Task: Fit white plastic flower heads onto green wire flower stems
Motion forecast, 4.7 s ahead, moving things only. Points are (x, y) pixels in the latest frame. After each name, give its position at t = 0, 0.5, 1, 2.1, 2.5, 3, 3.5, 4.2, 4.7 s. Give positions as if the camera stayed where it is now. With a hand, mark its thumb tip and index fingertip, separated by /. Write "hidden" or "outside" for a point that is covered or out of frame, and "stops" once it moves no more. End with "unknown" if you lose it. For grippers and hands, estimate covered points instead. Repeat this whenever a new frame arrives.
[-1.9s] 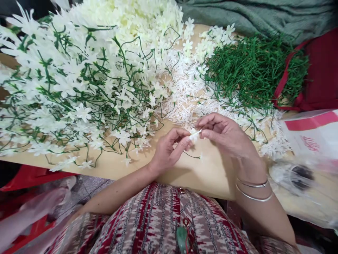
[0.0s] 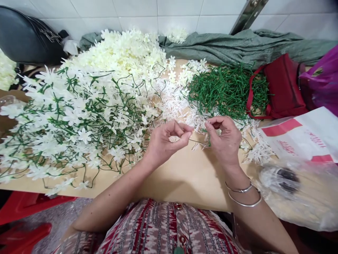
thin green wire stem: (194, 141) (181, 161) (175, 159) (182, 139) (181, 142) (179, 146) (177, 150) hidden hidden
white plastic flower head: hidden hidden hidden hidden hidden hidden (195, 121) (193, 127) (198, 131)
white plastic stamen piece: (203, 124) (202, 126) (194, 130) (194, 129) (237, 117) (244, 116) (213, 123) (196, 125) hidden
left hand: (190, 135)/(180, 140) (191, 148)/(189, 147) (186, 144)/(185, 137) (191, 152)/(188, 153) (216, 112)/(217, 114) (209, 103)/(212, 104) (195, 121)/(193, 120) (192, 129)/(194, 129) (196, 134)/(198, 133)
right hand: (207, 123)/(208, 124) (199, 127)/(202, 126) (196, 130)/(200, 130) (192, 129)/(191, 130) (242, 115)/(240, 118) (244, 112)/(243, 116) (210, 124)/(214, 125) (194, 130)/(193, 130) (197, 131)/(200, 124)

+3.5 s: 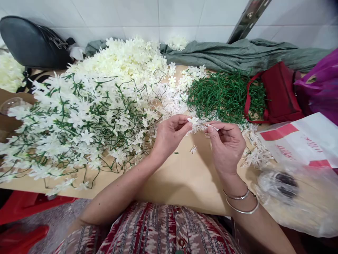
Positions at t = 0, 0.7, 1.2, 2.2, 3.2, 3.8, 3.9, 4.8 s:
thin green wire stem: (176, 152) hidden hidden (179, 138) (177, 159) (178, 160) (179, 161) (177, 164)
white plastic flower head: (194, 124) (192, 130) (197, 134) (196, 133) (183, 146) (183, 144) (184, 144) (182, 148)
white plastic stamen piece: (211, 127) (195, 129) hidden hidden hidden hidden hidden hidden
left hand: (194, 125)/(192, 124) (191, 132)/(193, 132) (195, 137)/(197, 136) (179, 146)/(180, 146) (182, 148)/(181, 149) (182, 147)/(182, 148) (183, 148)/(184, 146) (181, 150)/(181, 152)
right hand: (209, 128)/(212, 128) (193, 133)/(192, 133) (196, 134)/(199, 127) (195, 133)/(198, 133) (181, 146)/(185, 147) (181, 145)/(185, 146) (182, 145)/(186, 145) (180, 148)/(185, 150)

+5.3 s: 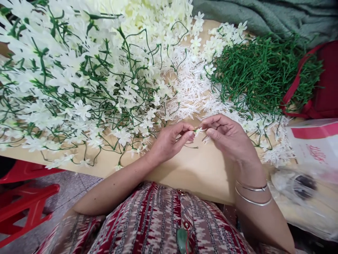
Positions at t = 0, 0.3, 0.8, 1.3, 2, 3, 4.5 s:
thin green wire stem: (189, 147) (190, 147) (191, 144) (193, 135) hidden (193, 138) (191, 139)
white plastic flower head: hidden hidden hidden hidden (201, 135) (192, 128) (196, 128)
left hand: (195, 134)/(194, 134) (196, 135)/(194, 136) (194, 134)/(193, 136) (187, 129)/(193, 121) (196, 138)/(200, 132) (191, 130)/(191, 129) (192, 131)/(195, 123)
right hand: (202, 132)/(203, 125) (198, 134)/(200, 128) (196, 132)/(198, 133) (260, 117)/(257, 114) (204, 134)/(207, 135) (212, 132)/(211, 137) (198, 129)/(205, 133)

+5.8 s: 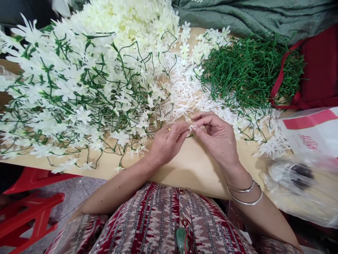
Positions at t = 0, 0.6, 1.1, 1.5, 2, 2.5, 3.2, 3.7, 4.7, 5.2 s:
thin green wire stem: (188, 137) (190, 137) (191, 137) (193, 135) (186, 145) (185, 149) (185, 147) (186, 150) (184, 150) (182, 152)
white plastic flower head: hidden hidden hidden hidden (198, 145) (198, 152) (198, 147) (200, 150) (195, 152) (191, 154)
white plastic flower head: (192, 128) (194, 129) (216, 114) (215, 116) (203, 127) (199, 131) (191, 131) (195, 131) stops
left hand: (187, 132)/(188, 125) (188, 135)/(189, 130) (190, 138)/(187, 137) (191, 137)/(193, 137) (190, 131)/(193, 128) (192, 132)/(193, 131) (190, 130)/(189, 134) (194, 135)/(194, 136) (194, 134)/(193, 136) (193, 135)/(192, 138)
right hand: (191, 128)/(193, 128) (193, 129)/(200, 130) (215, 115)/(221, 116) (215, 117)/(218, 116) (203, 130)/(204, 126) (196, 132)/(197, 130) (188, 131)/(192, 132) (192, 133)/(196, 130) (194, 132)/(199, 132) (192, 133)/(197, 135)

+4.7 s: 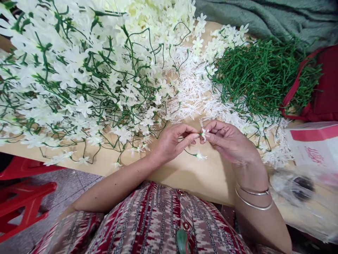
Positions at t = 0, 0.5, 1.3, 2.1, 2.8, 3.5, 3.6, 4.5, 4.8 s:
white plastic flower head: (204, 134) (201, 135) (202, 126) hidden hidden hidden hidden hidden hidden
left hand: (201, 136)/(198, 138) (200, 138)/(197, 140) (195, 130)/(195, 127) (191, 129)/(191, 123) (179, 109)/(179, 96) (208, 114)/(212, 88) (198, 103)/(204, 81) (201, 112)/(210, 101) (203, 110)/(210, 108)
right hand: (202, 135)/(205, 135) (200, 135)/(203, 137) (211, 133)/(203, 132) (211, 127)/(209, 126) (199, 133)/(198, 131) (216, 128)/(240, 113) (212, 120)/(227, 106) (232, 106)/(226, 99) (256, 102)/(250, 101)

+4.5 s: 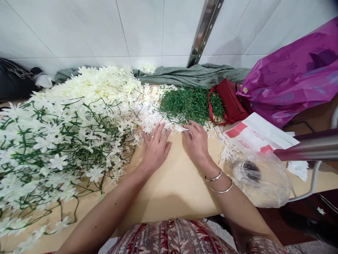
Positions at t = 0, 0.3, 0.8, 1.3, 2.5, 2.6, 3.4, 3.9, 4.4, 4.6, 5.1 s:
handful of white flower heads: hidden hidden hidden hidden (100, 83) (103, 85) (177, 156) (171, 158) (156, 135) (155, 133) (162, 132)
left hand: (168, 142)/(171, 132) (168, 140)/(173, 137) (166, 138)/(170, 132) (153, 149)/(154, 140) (122, 91)/(97, 77) (123, 93)/(108, 85) (179, 154)/(178, 138) (183, 161)/(177, 137) (192, 173)/(191, 148) (188, 164)/(186, 140) (185, 158)/(182, 141)
right hand: (187, 131)/(183, 127) (198, 125)/(195, 125) (203, 121)/(202, 121) (213, 119)/(211, 117) (174, 140)/(171, 136) (174, 140)/(171, 136) (190, 129)/(188, 124) (172, 177)/(186, 153) (164, 143)/(167, 126) (168, 143)/(170, 128) (205, 125)/(208, 118)

